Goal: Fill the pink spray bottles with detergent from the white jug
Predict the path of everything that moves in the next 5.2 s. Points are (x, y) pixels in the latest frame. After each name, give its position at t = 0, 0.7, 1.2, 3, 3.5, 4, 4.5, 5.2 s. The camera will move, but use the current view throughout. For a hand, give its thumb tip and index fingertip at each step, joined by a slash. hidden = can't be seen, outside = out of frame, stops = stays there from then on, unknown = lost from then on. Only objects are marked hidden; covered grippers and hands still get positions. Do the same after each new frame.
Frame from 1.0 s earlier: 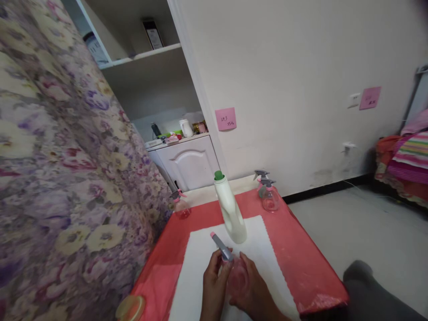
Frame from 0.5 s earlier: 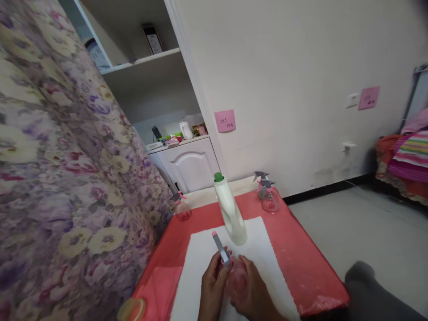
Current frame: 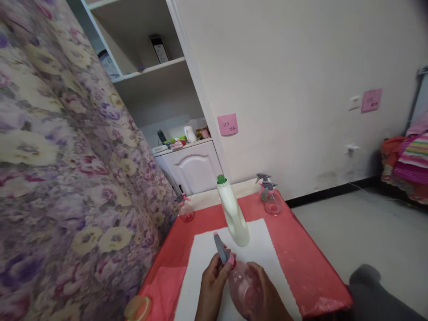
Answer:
left hand: (232, 261)/(232, 251) (229, 259)/(232, 255) (230, 261)/(231, 258) (222, 258)/(224, 254) (226, 262)/(227, 253) (219, 259)/(220, 252) (227, 261)/(228, 252) (223, 258)/(223, 251)

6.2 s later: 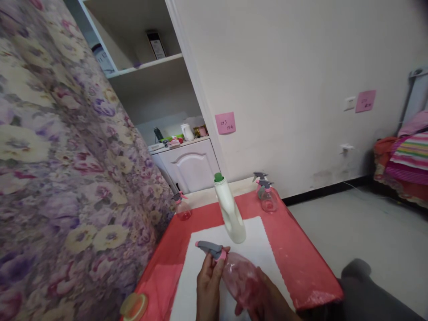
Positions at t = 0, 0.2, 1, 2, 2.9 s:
pink spray bottle: (241, 278) (243, 283) (243, 282) (232, 273) (231, 269)
left hand: (223, 257)/(223, 248) (225, 260)/(226, 251) (225, 258)/(227, 253) (235, 269)/(227, 249) (209, 283)/(205, 270)
right hand: (254, 264)/(233, 290) (254, 264)/(231, 291) (253, 265)/(235, 296) (251, 270)/(250, 270) (226, 285)/(238, 251)

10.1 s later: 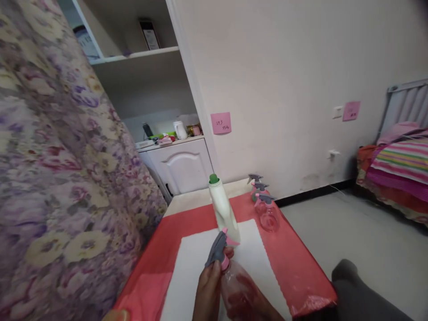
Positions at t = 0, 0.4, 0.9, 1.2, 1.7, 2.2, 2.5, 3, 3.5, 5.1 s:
pink spray bottle: (239, 289) (238, 294) (241, 293) (237, 289) (239, 284) (237, 293) (235, 299) (234, 296) (236, 288) (241, 284)
grey and pink spray head with tube: (219, 249) (216, 251) (215, 254) (211, 252) (208, 250) (207, 254) (205, 254) (185, 250) (149, 258) hidden
left hand: (218, 260)/(227, 253) (221, 262)/(224, 253) (219, 264)/(222, 253) (217, 263)/(220, 254) (216, 258)/(215, 249) (210, 263)/(213, 254) (206, 265)/(211, 255) (185, 260)/(189, 250) (154, 260)/(152, 258) unknown
right hand: (246, 293)/(237, 285) (254, 305)/(242, 279) (243, 312)/(244, 274) (258, 295)/(237, 281) (254, 305)/(243, 271) (251, 312)/(245, 277) (252, 300)/(241, 281) (251, 314)/(244, 280) (250, 304)/(246, 274) (256, 292)/(248, 275)

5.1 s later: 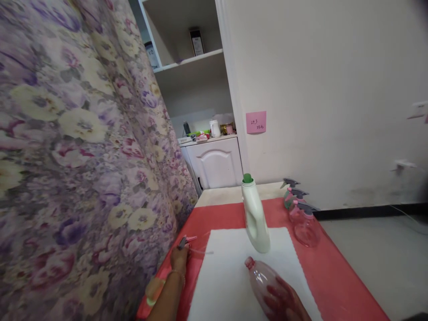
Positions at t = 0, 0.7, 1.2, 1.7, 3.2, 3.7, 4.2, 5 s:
pink spray bottle: (270, 288) (270, 289) (271, 285) (245, 269) (241, 261) (240, 260) (238, 261) (230, 258)
white detergent jug with green spout: (255, 216) (255, 216) (255, 216) (255, 216) (252, 214) (261, 216) (286, 255) (299, 278)
right hand: (288, 302)/(278, 282) (285, 297)/(279, 282) (287, 304)/(279, 278) (263, 294)/(263, 267) (250, 209)/(253, 223) (261, 204)/(266, 224) (273, 231)/(289, 247) (274, 257)/(287, 259)

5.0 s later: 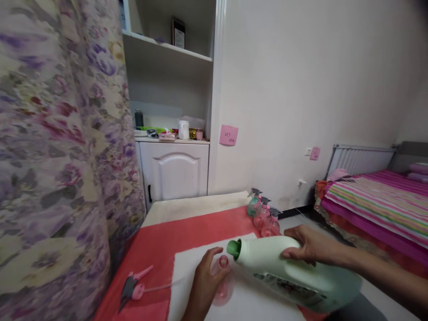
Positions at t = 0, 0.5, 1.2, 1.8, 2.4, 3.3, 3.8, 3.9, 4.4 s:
white detergent jug with green spout: (294, 272) (294, 271) (291, 264) (289, 259) (288, 256) (287, 252) stops
left hand: (226, 265)/(224, 250) (226, 264)/(227, 253) (228, 262)/(230, 256) stops
right hand: (283, 256)/(289, 255) (280, 257)/(288, 252) (276, 256)/(284, 248) (272, 253)/(283, 243) (270, 251)/(281, 241) (270, 250)/(279, 240) stops

